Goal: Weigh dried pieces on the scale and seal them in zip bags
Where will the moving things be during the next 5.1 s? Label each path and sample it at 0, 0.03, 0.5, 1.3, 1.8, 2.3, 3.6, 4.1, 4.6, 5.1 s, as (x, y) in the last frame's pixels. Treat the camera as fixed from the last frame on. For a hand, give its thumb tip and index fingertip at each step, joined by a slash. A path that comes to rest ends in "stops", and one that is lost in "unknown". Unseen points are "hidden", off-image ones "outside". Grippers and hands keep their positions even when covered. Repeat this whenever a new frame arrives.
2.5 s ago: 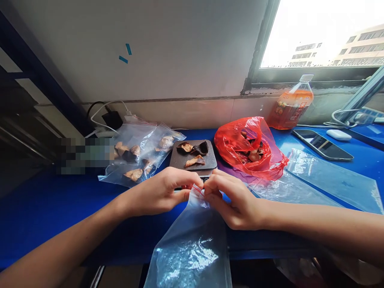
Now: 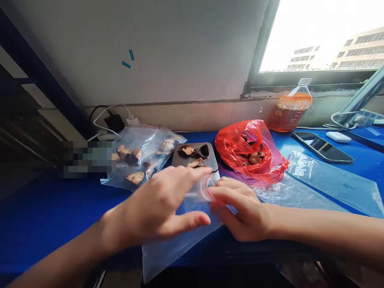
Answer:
clear zip bag with red seal line: (177, 236) (177, 244) (197, 231) (193, 214) (196, 216) (194, 209) (156, 170) (162, 174) (164, 177) (170, 188)
elongated tan and brown dried piece: (196, 163) (196, 163) (196, 163) (196, 163) (196, 163) (196, 163) hidden (199, 168) (205, 161) (196, 165)
left hand: (206, 216)/(208, 174) (209, 223)/(212, 180) (220, 261)/(222, 181) (205, 235)/(226, 190) (208, 246)/(229, 192) (207, 240)/(225, 189) (167, 150)/(171, 134) (173, 157)/(180, 146) (176, 164)/(186, 152) (183, 174)/(194, 162)
right hand: (214, 208)/(211, 214) (212, 215)/(214, 224) (203, 212)/(227, 224) (209, 274)/(189, 240) (206, 274)/(186, 242) (203, 268)/(183, 235) (205, 174)/(194, 173) (205, 174)/(194, 168) (211, 164)/(207, 169) (205, 169)/(200, 172)

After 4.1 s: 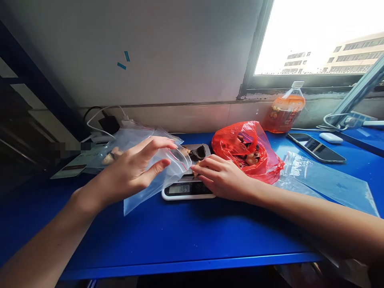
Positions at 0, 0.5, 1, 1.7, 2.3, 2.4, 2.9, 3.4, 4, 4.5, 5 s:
clear zip bag with red seal line: (157, 178) (160, 181) (165, 192) (167, 186) (168, 186) (166, 190) (186, 196) (195, 239) (213, 230) (196, 197) (203, 181)
elongated tan and brown dried piece: (196, 170) (202, 164) (192, 168) hidden hidden hidden (184, 214) (204, 276) (227, 257) (211, 214) (209, 203)
dark curled dried piece: (199, 153) (199, 153) (199, 153) (201, 153) (189, 162) (177, 187) hidden hidden hidden hidden hidden
tan dried piece with dark rim: (186, 151) (186, 151) (186, 151) (186, 151) (186, 151) (186, 151) (181, 153) (190, 157) (220, 225) (197, 196) hidden
left hand: (169, 160)/(176, 149) (172, 167)/(182, 155) (179, 177)/(190, 165) (178, 174)/(186, 161) (179, 171)/(182, 158) (177, 170)/(181, 159) (182, 146)/(181, 147) (190, 156)/(193, 156) (197, 183)/(205, 167) (175, 144)/(172, 136) (191, 155)/(185, 158)
right hand: (202, 177)/(191, 171) (208, 167)/(204, 171) (202, 172)/(197, 175) (204, 156)/(200, 155) (196, 191)/(186, 173) (189, 210)/(184, 196) (223, 182)/(224, 193) (217, 201)/(229, 209) (226, 178)/(234, 181) (218, 187)/(223, 200) (222, 180)/(218, 178)

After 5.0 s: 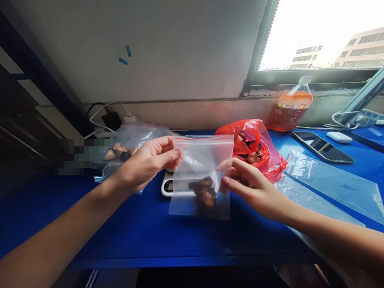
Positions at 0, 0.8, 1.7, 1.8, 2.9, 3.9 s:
clear zip bag with red seal line: (202, 178) (214, 191) (233, 254) (232, 254) (228, 258) (208, 248)
elongated tan and brown dried piece: (206, 200) (219, 214) hidden hidden hidden (211, 271)
left hand: (190, 152)/(184, 154) (189, 157)/(189, 167) (208, 204)/(205, 212) (209, 204)/(205, 213) (212, 204)/(207, 215) (201, 190)/(200, 197)
right hand: (221, 177)/(217, 175) (233, 152)/(235, 170) (221, 206)/(223, 214) (221, 207)/(227, 217) (224, 206)/(230, 219) (226, 193)/(229, 203)

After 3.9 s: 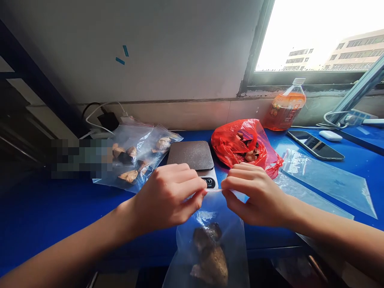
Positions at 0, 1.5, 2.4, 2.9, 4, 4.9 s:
clear zip bag with red seal line: (210, 244) (212, 244) hidden (190, 229) (186, 247) (179, 225)
elongated tan and brown dried piece: (214, 266) hidden (208, 255) (198, 246) hidden (185, 245)
left hand: (202, 188)/(201, 194) (211, 194)/(210, 204) (185, 177)/(185, 186) (184, 173)/(185, 179) (206, 191)/(205, 197) (182, 163)/(182, 170)
right hand: (227, 190)/(229, 200) (222, 198)/(225, 209) (232, 179)/(235, 190) (230, 180)/(233, 189) (218, 196)/(221, 206) (224, 185)/(228, 196)

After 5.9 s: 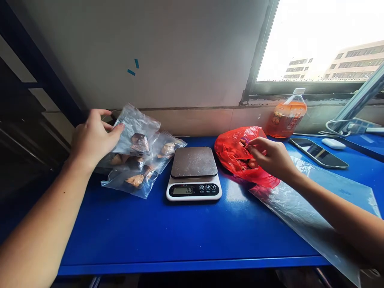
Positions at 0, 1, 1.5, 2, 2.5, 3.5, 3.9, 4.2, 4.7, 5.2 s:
clear zip bag with red seal line: (135, 134) (142, 139) (143, 139) (147, 144) stops
small pale curled dried piece: hidden hidden (263, 139) (222, 187) (218, 189) (216, 189) stops
dark dried piece with brown patch: hidden hidden (265, 129) (218, 171) (216, 173) (218, 173) (217, 174) stops
left hand: (128, 123)/(124, 117) (166, 153)/(162, 147) (167, 150)/(165, 142) (220, 196)/(218, 192) (217, 196)/(218, 196) (215, 196)/(215, 200) (216, 197)/(215, 200) (216, 199)/(216, 201) (214, 199)/(213, 203) (214, 200)/(213, 201)
right hand: (250, 150)/(249, 152) (257, 153)/(256, 156) (271, 134)/(267, 132) (229, 182)/(228, 182) (229, 180)/(224, 177) (225, 182)/(225, 187) (225, 182)/(227, 188) stops

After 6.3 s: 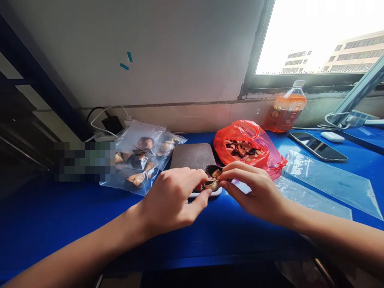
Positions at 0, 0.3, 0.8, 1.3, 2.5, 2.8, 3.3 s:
small pale curled dried piece: (211, 184) (211, 185) (213, 188) (212, 183) (183, 153) (189, 155) (189, 153)
dark dried piece with brown patch: (214, 171) (214, 172) (215, 174) (221, 168) (221, 169) (223, 169) (214, 184)
left hand: (206, 190)/(207, 186) (207, 192)/(206, 188) (212, 195)/(211, 194) (206, 190)/(211, 186) (182, 156)/(183, 153) (192, 162)/(191, 153) (208, 188)/(207, 195)
right hand: (222, 182)/(219, 185) (223, 183)/(221, 185) (226, 182)/(222, 187) (232, 183)/(224, 184) (234, 176)/(229, 176) (234, 175)/(232, 167) (227, 189)/(224, 182)

